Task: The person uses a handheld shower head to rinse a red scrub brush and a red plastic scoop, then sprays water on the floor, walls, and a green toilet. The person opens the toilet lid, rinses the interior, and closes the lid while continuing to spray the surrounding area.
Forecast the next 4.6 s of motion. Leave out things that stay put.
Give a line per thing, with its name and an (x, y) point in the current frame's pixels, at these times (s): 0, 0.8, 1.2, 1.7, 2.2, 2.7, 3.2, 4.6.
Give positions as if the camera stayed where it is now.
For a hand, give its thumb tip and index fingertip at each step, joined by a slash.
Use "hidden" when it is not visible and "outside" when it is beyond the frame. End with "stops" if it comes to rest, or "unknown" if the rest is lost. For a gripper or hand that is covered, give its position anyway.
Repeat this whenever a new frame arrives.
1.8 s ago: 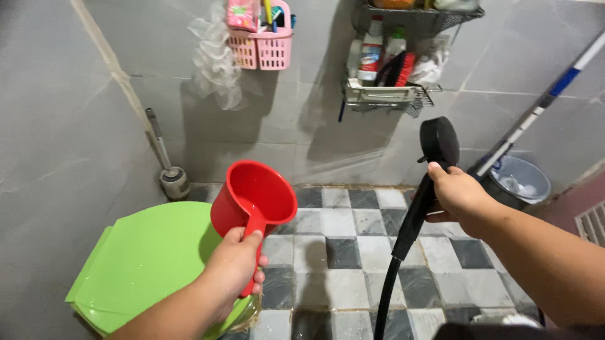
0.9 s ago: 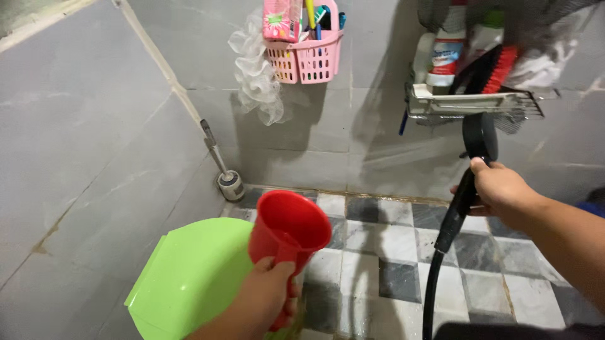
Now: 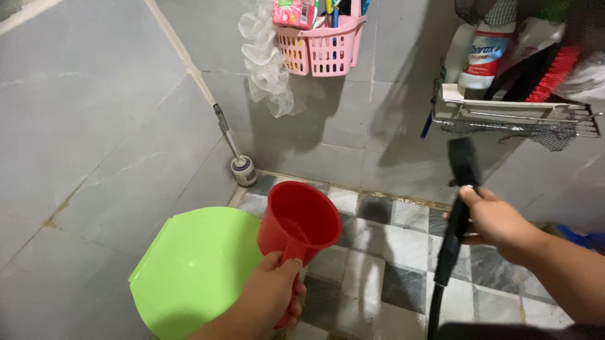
red plastic scoop: (299, 225) (245, 187) (240, 210) (249, 195) (282, 196) (346, 208) (386, 237) (409, 303)
black handheld shower head: (461, 198) (440, 176) (424, 172) (454, 179) (458, 236) outside outside hidden
left hand: (296, 265)/(298, 264) (253, 228)/(266, 230) (249, 252)/(252, 246) (253, 240)/(257, 234) (286, 242)/(285, 238) (338, 258)/(340, 251) (370, 290)/(371, 281) outside
right hand: (469, 189)/(458, 200) (442, 167)/(442, 176) (428, 164)/(426, 173) (456, 171)/(458, 178) (460, 230)/(465, 233) outside outside unknown

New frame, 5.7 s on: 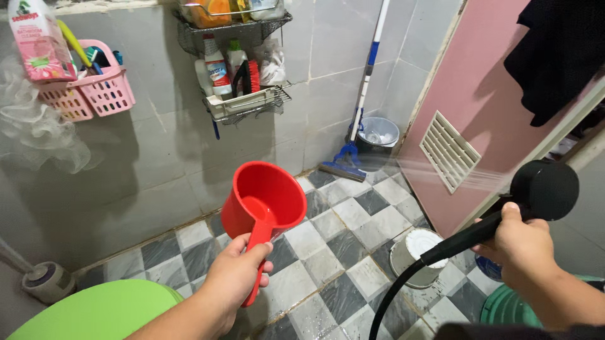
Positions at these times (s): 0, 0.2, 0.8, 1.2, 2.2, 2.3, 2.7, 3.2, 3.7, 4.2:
red plastic scoop: (264, 203) (282, 191) (305, 147) (349, 180) (360, 152) (363, 148) (363, 112) (354, 93) (357, 88) (347, 103)
black handheld shower head: (510, 213) (495, 215) (431, 196) (439, 176) (462, 147) (449, 132) (415, 107) (389, 89) (393, 82) (378, 96)
blue and white mop: (368, 73) (368, 73) (368, 73) (368, 73) (368, 73) (368, 73) (368, 73) (368, 73) (397, 61) (397, 79)
left hand: (269, 244)/(270, 242) (284, 234)/(282, 232) (339, 220)/(321, 183) (382, 225)/(369, 205) (387, 169)/(375, 154) (394, 168)/(394, 160) (407, 135)/(399, 147) (392, 109)/(384, 123) (398, 97)/(386, 112) (384, 111)/(376, 125)
right hand: (509, 202)/(494, 221) (500, 202)/(492, 220) (431, 188)/(426, 201) (438, 167)/(437, 177) (464, 138)/(454, 151) (449, 124)/(442, 136) (419, 100)/(413, 111) (411, 71)/(403, 74) (401, 8)/(409, 15) (415, 25)/(422, 24)

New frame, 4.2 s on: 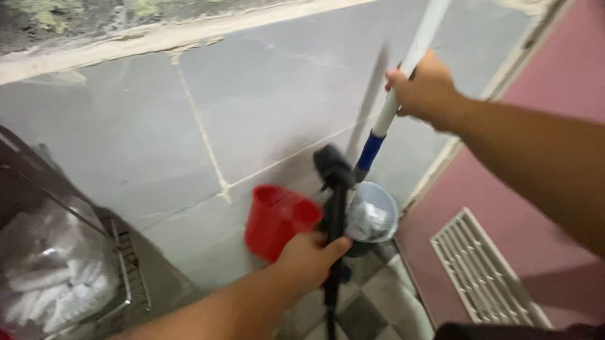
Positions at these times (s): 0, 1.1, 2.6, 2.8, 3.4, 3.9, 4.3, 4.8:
red plastic scoop: (280, 223) outside outside outside outside outside outside outside
black handheld shower head: (336, 203) outside outside outside outside outside outside outside
blue and white mop: (367, 161) outside outside outside stops
left hand: (348, 243)/(336, 259) outside outside outside outside outside outside outside
right hand: (389, 73)/(402, 68) outside outside outside outside outside outside outside

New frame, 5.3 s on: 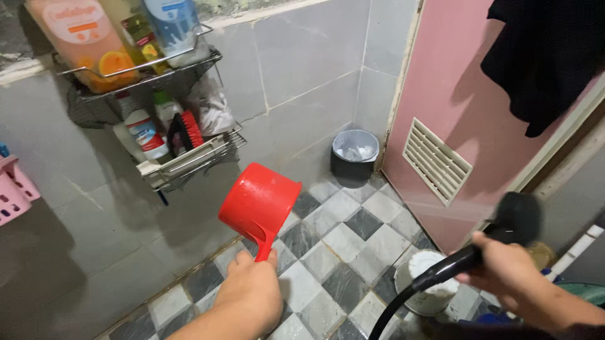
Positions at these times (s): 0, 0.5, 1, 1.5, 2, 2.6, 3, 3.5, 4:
red plastic scoop: (260, 204) (282, 212) (276, 222) (278, 223) (274, 186) (244, 220) (177, 265) (149, 321) (184, 283)
black handheld shower head: (485, 246) (548, 271) (542, 246) (528, 221) (475, 185) (479, 161) (432, 177) (454, 164) (432, 152)
left hand: (268, 277)/(269, 253) (299, 276)/(287, 262) (296, 279)/(281, 277) (300, 296)/(295, 268) (298, 271)/(299, 224) (246, 305)/(240, 266) outside/(182, 312) outside outside/(186, 328)
right hand: (475, 235)/(465, 250) (522, 249)/(512, 258) (521, 232)/(511, 246) (503, 210)/(501, 228) (450, 182)/(469, 191) (459, 156)/(458, 173) (421, 172)/(417, 193) (445, 151)/(442, 171) (429, 143)/(428, 160)

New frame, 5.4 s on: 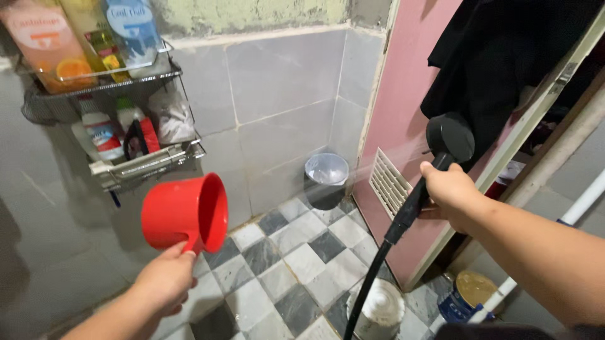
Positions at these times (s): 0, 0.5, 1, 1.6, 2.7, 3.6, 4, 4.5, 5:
red plastic scoop: (185, 214) (178, 208) (188, 205) (156, 237) (185, 253) (98, 276) (279, 271) outside outside
black handheld shower head: (435, 170) (419, 191) (416, 188) (424, 222) (376, 253) (371, 246) (438, 331) outside outside
left hand: (191, 253)/(199, 244) (173, 248)/(182, 236) (179, 245)/(184, 233) (157, 277)/(158, 269) (198, 298)/(198, 279) (121, 318)/(133, 311) (265, 320)/(285, 305) outside outside
right hand: (422, 164)/(429, 171) (415, 184)/(414, 192) (402, 188)/(409, 193) (410, 222)/(417, 230) (368, 257)/(374, 260) (364, 249)/(369, 250) (414, 325)/(426, 329) outside outside

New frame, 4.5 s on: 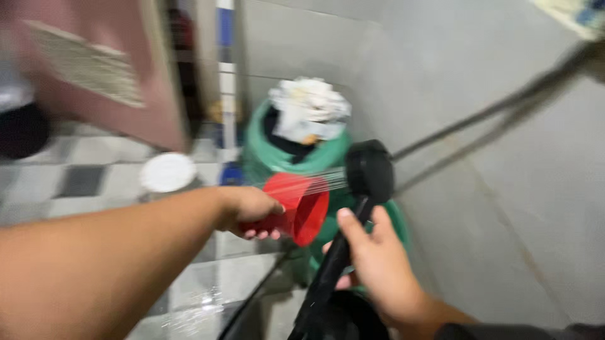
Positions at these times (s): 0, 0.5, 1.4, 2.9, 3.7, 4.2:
red plastic scoop: (296, 207) (383, 246) hidden hidden hidden hidden
black handheld shower head: (356, 214) (403, 247) (40, 249) outside outside outside
left hand: (286, 210)/(288, 225) (339, 198)/(345, 205) outside/(6, 271) outside outside outside
right hand: (343, 209)/(348, 216) (383, 249)/(386, 241) (9, 262)/(43, 249) outside outside outside

